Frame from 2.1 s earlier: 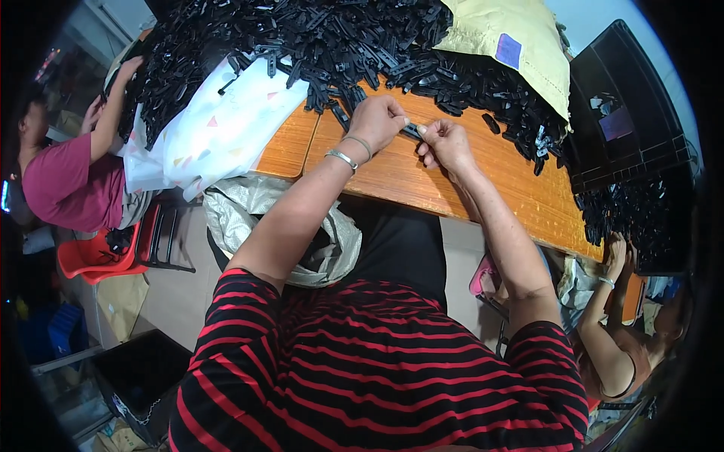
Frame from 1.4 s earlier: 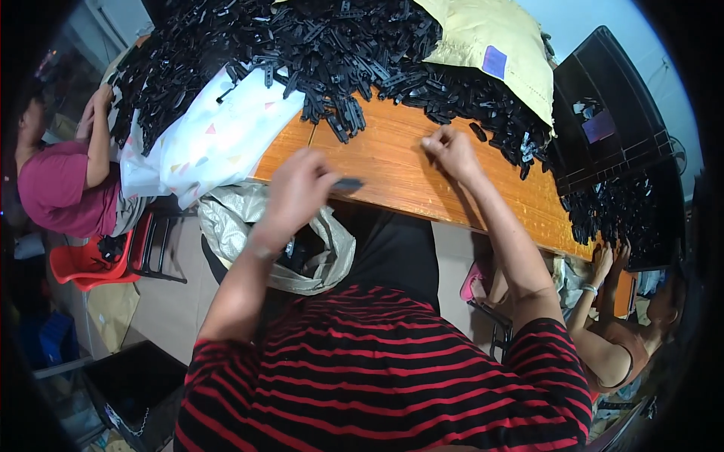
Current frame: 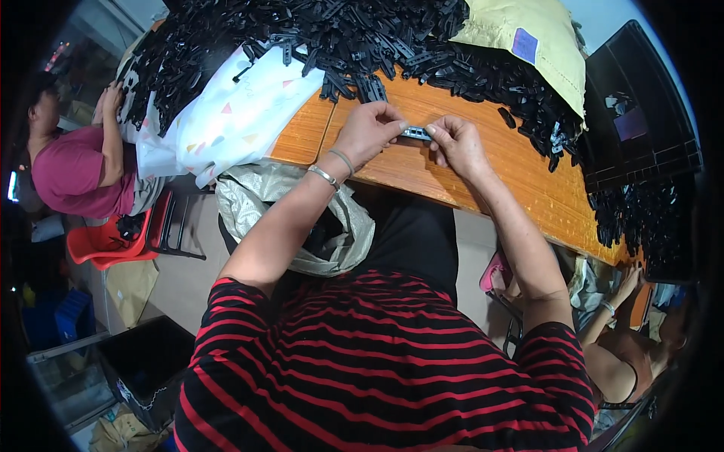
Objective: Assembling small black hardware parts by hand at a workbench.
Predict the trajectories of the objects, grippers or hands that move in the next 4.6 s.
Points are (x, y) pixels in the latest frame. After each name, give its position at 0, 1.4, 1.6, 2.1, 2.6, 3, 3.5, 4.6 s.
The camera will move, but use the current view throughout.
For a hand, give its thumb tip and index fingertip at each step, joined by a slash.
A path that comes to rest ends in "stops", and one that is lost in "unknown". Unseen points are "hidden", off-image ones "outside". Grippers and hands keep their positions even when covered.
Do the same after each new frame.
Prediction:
long black slotted clip part: hidden (431, 138) (423, 132) (413, 135) (418, 138) (415, 134) hidden hidden
long black slotted clip part: hidden (408, 116) (408, 116) (408, 116) (408, 116) (408, 116) (408, 116) (403, 138)
short black clip cover: hidden hidden hidden hidden hidden hidden (503, 114) (412, 144)
left hand: (406, 123)/(401, 124) (404, 137)/(407, 125) (399, 140)/(398, 122) (402, 132)/(397, 129) (404, 131)/(398, 130) (402, 129)/(391, 126) (323, 187)/(319, 182) (399, 132)/(400, 133)
right hand: (428, 124)/(430, 133) (444, 137)/(449, 146) (436, 131)/(440, 140) (422, 131)/(427, 137) (424, 131)/(431, 138) (419, 133)/(431, 140) (502, 118)/(508, 114) (421, 143)/(423, 120)

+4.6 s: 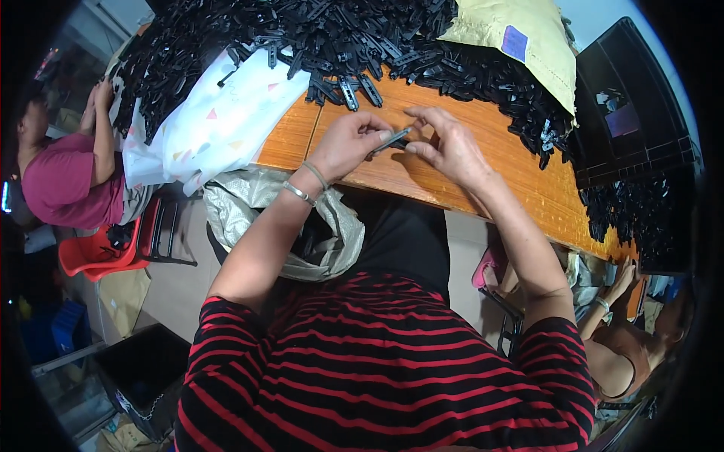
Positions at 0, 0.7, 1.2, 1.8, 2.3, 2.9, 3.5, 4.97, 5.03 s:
long black slotted clip part: (348, 94) (348, 94) (348, 94) (348, 94) (354, 101) (373, 110) (393, 121) (408, 131) (406, 131)
short black clip cover: hidden hidden hidden hidden (433, 110) (402, 139) (392, 147) (394, 134) (393, 134)
left hand: (388, 132)/(389, 133) (395, 135)/(385, 136) (384, 141)/(369, 139) (301, 186)/(296, 184) (346, 98)/(354, 90) (360, 109)/(361, 102) (398, 122)/(399, 94) (385, 137)/(383, 122) (383, 138)/(382, 122)
right hand: (411, 143)/(413, 119) (412, 140)/(419, 146) (407, 142)/(421, 150) (459, 98)/(444, 77) (442, 115)/(443, 107) (413, 139)/(415, 133) (407, 114)/(409, 119) (424, 126)/(426, 136) (421, 127)/(423, 135)

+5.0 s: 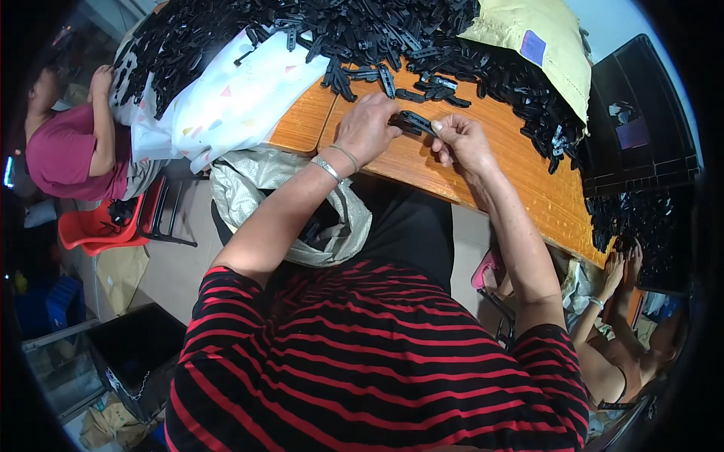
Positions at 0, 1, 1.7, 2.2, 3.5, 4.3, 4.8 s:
long black slotted clip part: (411, 96) (411, 96) (411, 96) hidden (404, 109) (412, 129) (367, 161)
short black clip cover: hidden hidden hidden (411, 99) (406, 127) (408, 134) (365, 166)
left hand: (396, 129)/(396, 114) (399, 118)/(393, 118) (389, 122)/(383, 122) (320, 136)/(319, 126) (403, 114)/(403, 104) (402, 118)/(395, 116) (349, 152)/(342, 148)
right hand: (434, 121)/(435, 129) (418, 121)/(426, 129) (415, 128)/(426, 134) (418, 105)/(422, 94) (422, 115)/(416, 120) (419, 125)/(427, 134) (429, 123)/(438, 127)

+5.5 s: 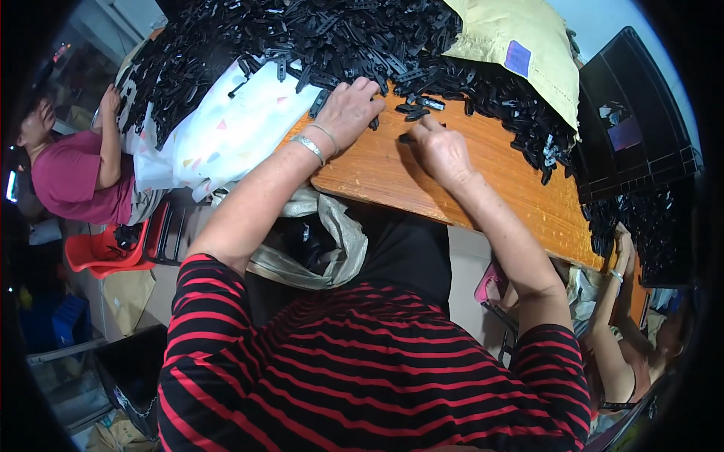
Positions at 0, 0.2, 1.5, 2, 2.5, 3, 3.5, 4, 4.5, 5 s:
long black slotted clip part: (374, 119) (384, 124) (393, 151) (369, 183) hidden hidden hidden hidden hidden hidden
short black clip cover: (406, 138) (383, 154) (391, 157) (368, 187) hidden hidden hidden hidden hidden hidden
long black slotted clip part: hidden hidden (359, 118) (359, 118) (359, 118) (361, 118) (384, 118) (388, 143) (387, 148) (378, 162)
short black clip cover: (441, 132) (441, 132) (441, 132) (441, 132) (432, 137) (385, 147) (391, 151) (386, 151) (387, 154) (380, 166)
left hand: (369, 113)/(376, 106) (374, 123)/(377, 114) (381, 146)/(372, 145) (353, 176)/(345, 174) (345, 133)/(345, 126) (363, 127)/(355, 114) (392, 115)/(379, 110) (379, 131)/(374, 131) (379, 138)/(367, 139) (366, 157)/(354, 156)
right hand: (417, 141)/(418, 136) (392, 159)/(399, 154) (402, 145)/(412, 154) (413, 153)/(423, 159) (447, 135)/(436, 123) (388, 155)/(392, 140) (399, 128)/(400, 132) (399, 142)/(404, 147) (398, 144)/(406, 150) (394, 150)/(407, 158)

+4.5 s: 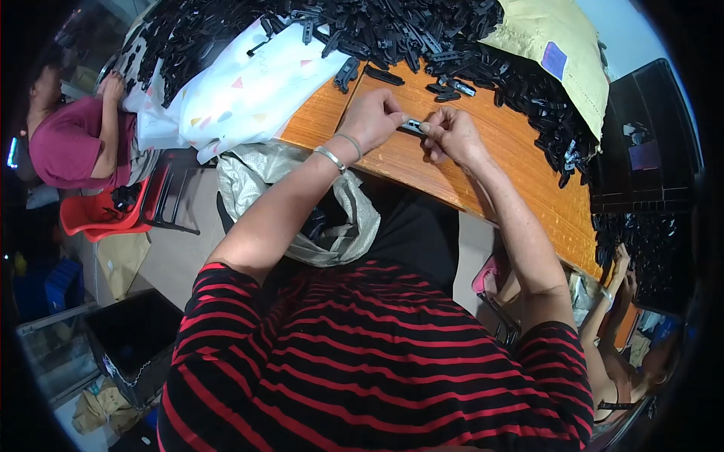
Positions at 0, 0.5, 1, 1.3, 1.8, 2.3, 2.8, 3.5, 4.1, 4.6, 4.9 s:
long black slotted clip part: (413, 124) (403, 138) hidden hidden hidden hidden hidden hidden hidden hidden hidden
long black slotted clip part: (384, 76) (384, 76) (384, 76) (388, 80) (414, 109) (412, 117) (406, 126) hidden hidden hidden hidden
short black clip cover: hidden (445, 95) (442, 98) (413, 120) (409, 118) (409, 124) (405, 130) hidden hidden hidden hidden
long black slotted clip part: (346, 75) (346, 75) (346, 75) (346, 75) (346, 75) (346, 75) (346, 75) (351, 68) (407, 97) (403, 122) (404, 120)
short black clip cover: hidden hidden hidden (434, 89) (434, 89) (434, 89) (434, 89) (412, 111) (399, 125) stops
left hand: (404, 113)/(391, 112) (389, 131)/(376, 128) (355, 106)/(355, 96) (379, 75)/(379, 70) (412, 102)/(407, 98) (403, 111)/(394, 108) (394, 119)/(383, 116) (354, 82)/(342, 75) (391, 98)/(389, 90) (395, 112)/(387, 111) (396, 111)/(385, 109)
right hand: (423, 122)/(431, 129) (419, 128)/(431, 138) (449, 104)/(455, 95) (421, 127)/(427, 122) (425, 103)/(426, 104) (421, 112)/(426, 120) (416, 120)/(427, 128) (421, 116)/(421, 107) (418, 85)/(414, 90) (410, 115)/(419, 123) (411, 114)/(422, 123)

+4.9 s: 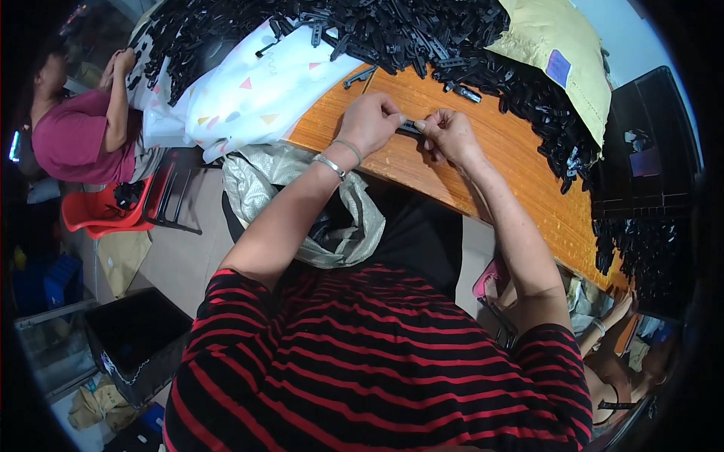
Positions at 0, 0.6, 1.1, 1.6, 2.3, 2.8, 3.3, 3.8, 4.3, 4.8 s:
long black slotted clip part: (360, 77) (360, 77) (360, 77) (367, 78) (417, 118) (413, 129) (404, 147) hidden hidden hidden
short black clip cover: (466, 94) (466, 94) (461, 91) (427, 111) (420, 132) (411, 135) (403, 153) hidden hidden hidden
short black clip cover: hidden hidden hidden (455, 102) (455, 102) (455, 102) (455, 102) (449, 104) (439, 126) (421, 140)
long black slotted clip part: hidden hidden hidden hidden hidden hidden hidden hidden (411, 91) (391, 103)
left hand: (402, 116)/(392, 114) (391, 125)/(380, 124) (340, 118)/(335, 109) (361, 83)/(355, 77) (413, 118)/(410, 102) (405, 119)/(398, 118) (389, 138)/(377, 134) (377, 69)/(379, 40) (401, 98)/(412, 69) (384, 109)/(388, 89)
right hand: (417, 120)/(428, 129) (416, 123)/(425, 131) (466, 99)/(471, 90) (438, 113)/(439, 107) (431, 118)/(431, 124) (422, 124)/(430, 133) (420, 134)/(430, 143) (450, 110)/(456, 103) (441, 132)/(443, 126) (421, 146)/(427, 134)

